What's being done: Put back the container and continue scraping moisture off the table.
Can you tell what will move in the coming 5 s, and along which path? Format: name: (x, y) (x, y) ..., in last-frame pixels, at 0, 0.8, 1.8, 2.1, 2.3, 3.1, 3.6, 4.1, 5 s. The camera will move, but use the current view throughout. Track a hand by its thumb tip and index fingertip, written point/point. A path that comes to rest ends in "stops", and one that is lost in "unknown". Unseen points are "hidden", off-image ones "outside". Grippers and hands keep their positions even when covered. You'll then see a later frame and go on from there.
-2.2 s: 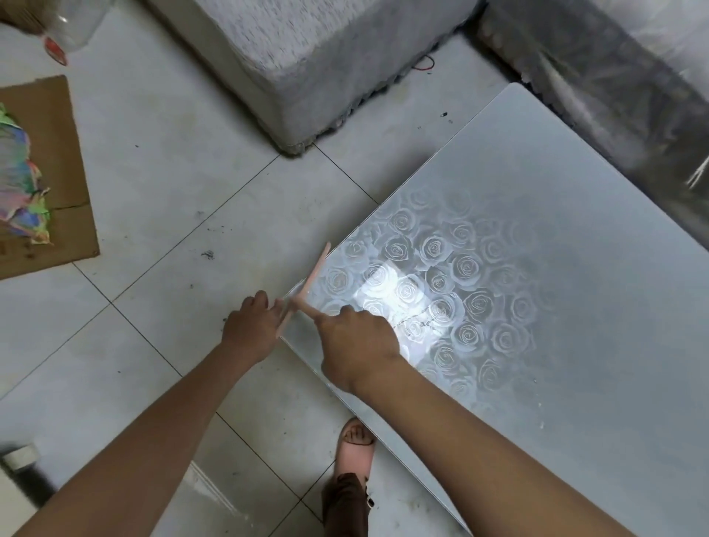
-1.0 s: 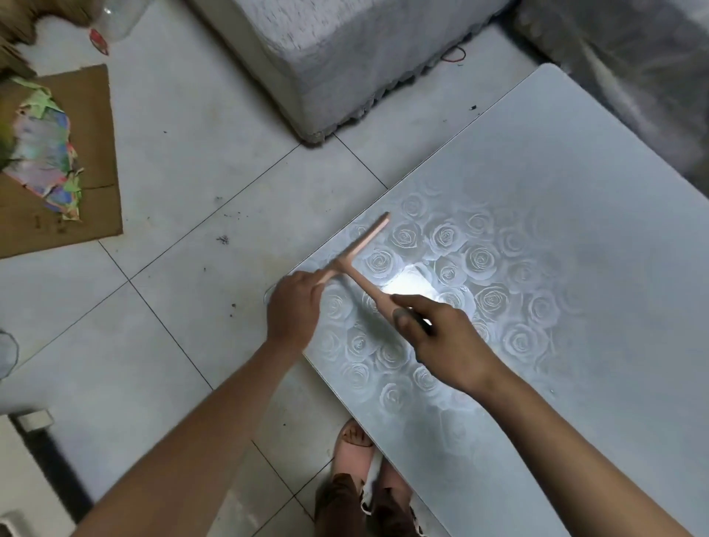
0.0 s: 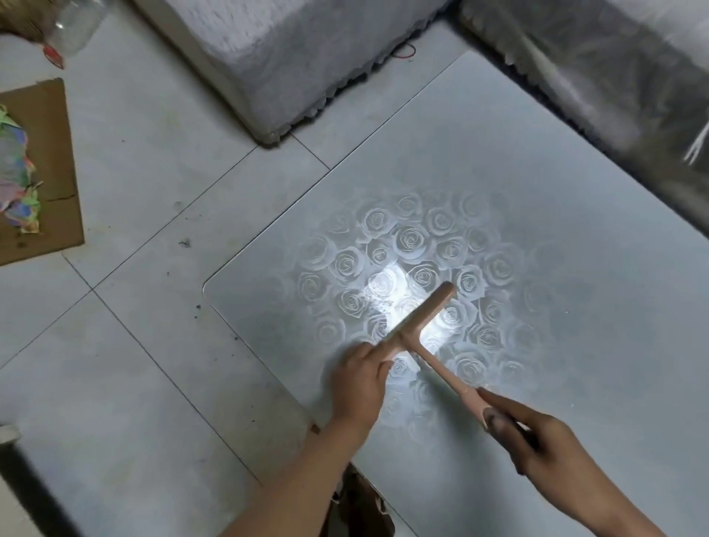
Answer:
pink squeegee: (411, 340) (439, 352) (294, 285) (237, 263) (307, 300) (335, 314) (250, 295) (228, 295) (283, 297)
left hand: (388, 360)/(393, 338) (409, 360)/(410, 351) (289, 318)/(290, 302) (226, 288)/(232, 275) (304, 336)/(304, 314) (202, 300)/(205, 282) (192, 298)/(209, 286) (195, 290)/(212, 289) (236, 359)/(250, 316)
right hand: (489, 415)/(470, 385) (513, 430)/(485, 404) (333, 326)/(313, 304) (273, 294)/(264, 283) (351, 346)/(331, 324) (384, 372)/(369, 337) (308, 321)/(284, 295) (301, 301)/(262, 281) (351, 324)/(324, 295)

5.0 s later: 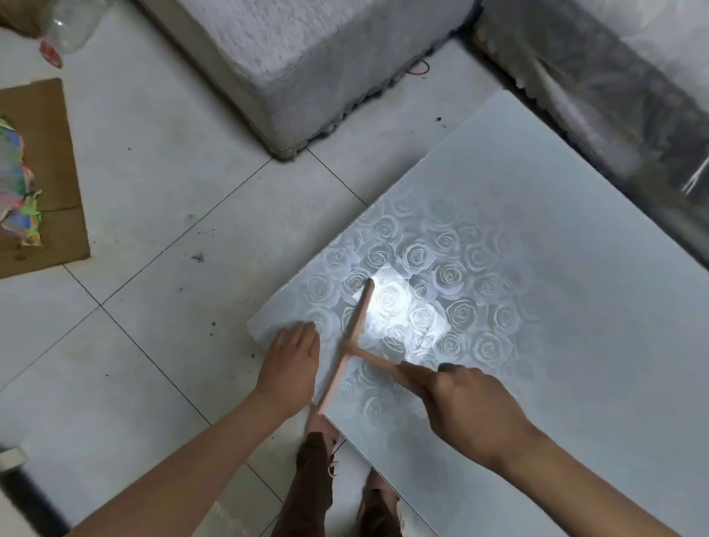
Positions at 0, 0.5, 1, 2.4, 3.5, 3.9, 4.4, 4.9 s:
pink squeegee: (352, 349) (417, 379) (517, 426) (553, 365) (410, 222) (413, 191) (479, 215) (513, 221)
left hand: (289, 399)/(299, 355) (334, 378)/(346, 338) (365, 386)/(374, 350) (386, 343)/(384, 318) (338, 243)/(341, 233) (349, 242)/(350, 221) (364, 223)/(376, 203) (372, 204)/(378, 188)
right hand: (422, 378)/(393, 348) (496, 423)/(456, 381) (586, 478)/(557, 439) (618, 428)/(594, 401) (461, 265)/(447, 234) (464, 227)/(445, 190) (526, 265)/(518, 212) (561, 254)/(552, 212)

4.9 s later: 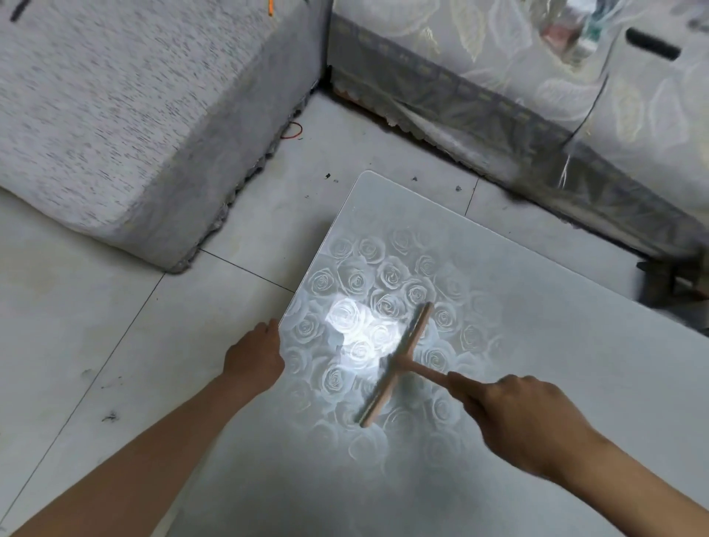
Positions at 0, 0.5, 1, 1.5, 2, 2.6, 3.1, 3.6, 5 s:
pink squeegee: (404, 363) (394, 330) (365, 301) (377, 265) (372, 230) (386, 215) (474, 250) (562, 323) (560, 384)
left hand: (268, 347)/(272, 319) (287, 322)/(289, 294) (292, 313)/(289, 287) (320, 276)/(310, 244) (339, 262)/(314, 240) (344, 260)/(314, 240) (347, 259)/(313, 242) (380, 348)/(381, 316) (419, 345)/(407, 307)
right hand: (461, 389)/(438, 348) (461, 351)/(435, 322) (431, 323)/(405, 303) (440, 275)/(420, 262) (432, 228)/(416, 217) (448, 222)/(433, 210) (533, 270)/(523, 252) (628, 357)/(612, 344) (611, 446)/(593, 409)

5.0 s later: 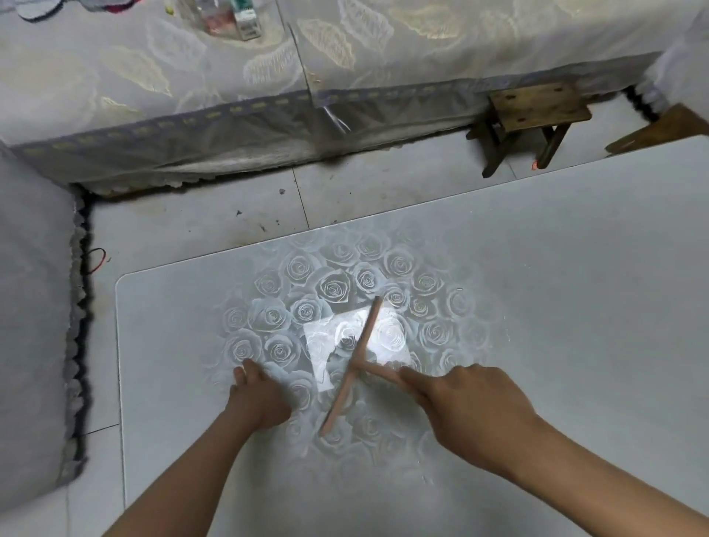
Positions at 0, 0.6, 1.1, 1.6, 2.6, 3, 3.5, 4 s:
pink squeegee: (360, 364) (366, 460) (528, 447) (479, 502) (557, 512) outside outside outside
left hand: (277, 396)/(247, 368) (335, 434)/(322, 420) (390, 474)/(381, 442) (454, 522)/(432, 498) (530, 517)/(513, 484) outside outside outside
right hand: (428, 389)/(402, 363) (445, 485)/(424, 448) (614, 483)/(583, 440) (593, 517)/(545, 491) outside/(639, 524) outside outside outside

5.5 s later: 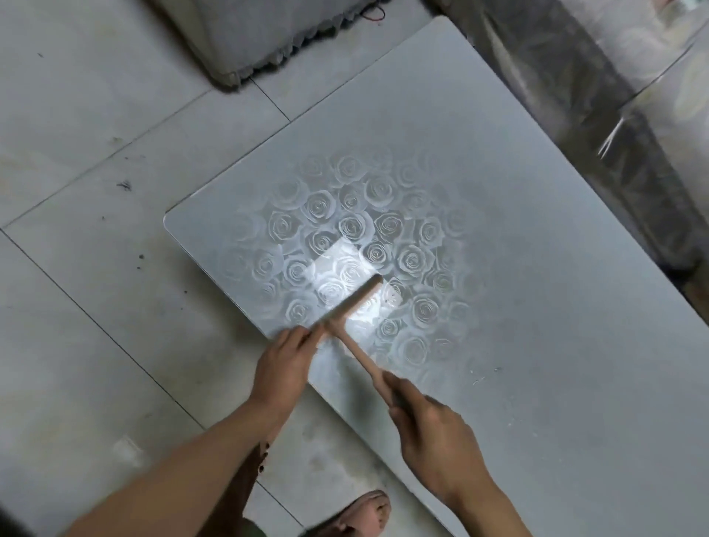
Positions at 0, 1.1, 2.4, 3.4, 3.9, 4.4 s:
pink squeegee: (337, 328) (432, 374) (537, 485) outside outside outside
left hand: (301, 365)/(316, 329) (414, 378)/(415, 364) (383, 432)/(389, 404) (490, 522)/(494, 484) (472, 511)/(488, 474) (478, 495)/(487, 466)
right hand: (393, 400)/(383, 363) (490, 496)/(474, 439) outside outside outside outside

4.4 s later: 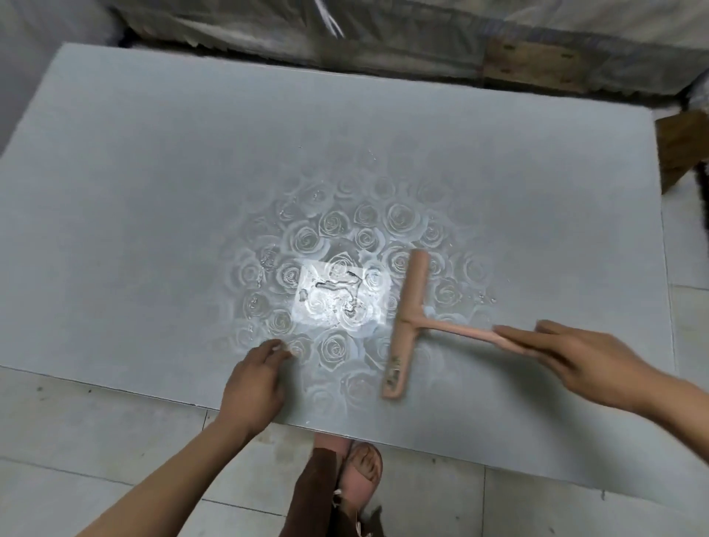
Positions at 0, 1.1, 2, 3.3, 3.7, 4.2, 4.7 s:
pink squeegee: (414, 321) (325, 250) (273, 250) (627, 408) (594, 407) (637, 415) (588, 365)
left hand: (272, 376)/(287, 347) (193, 375)/(179, 343) (191, 379)/(176, 337) (415, 394)/(400, 346) (441, 432)/(425, 383) (431, 429)/(421, 380) (393, 415)/(380, 374)
right hand: (528, 342)/(494, 318) (394, 200)/(362, 201) (306, 163)/(274, 193) outside outside/(708, 463) outside outside/(656, 377)

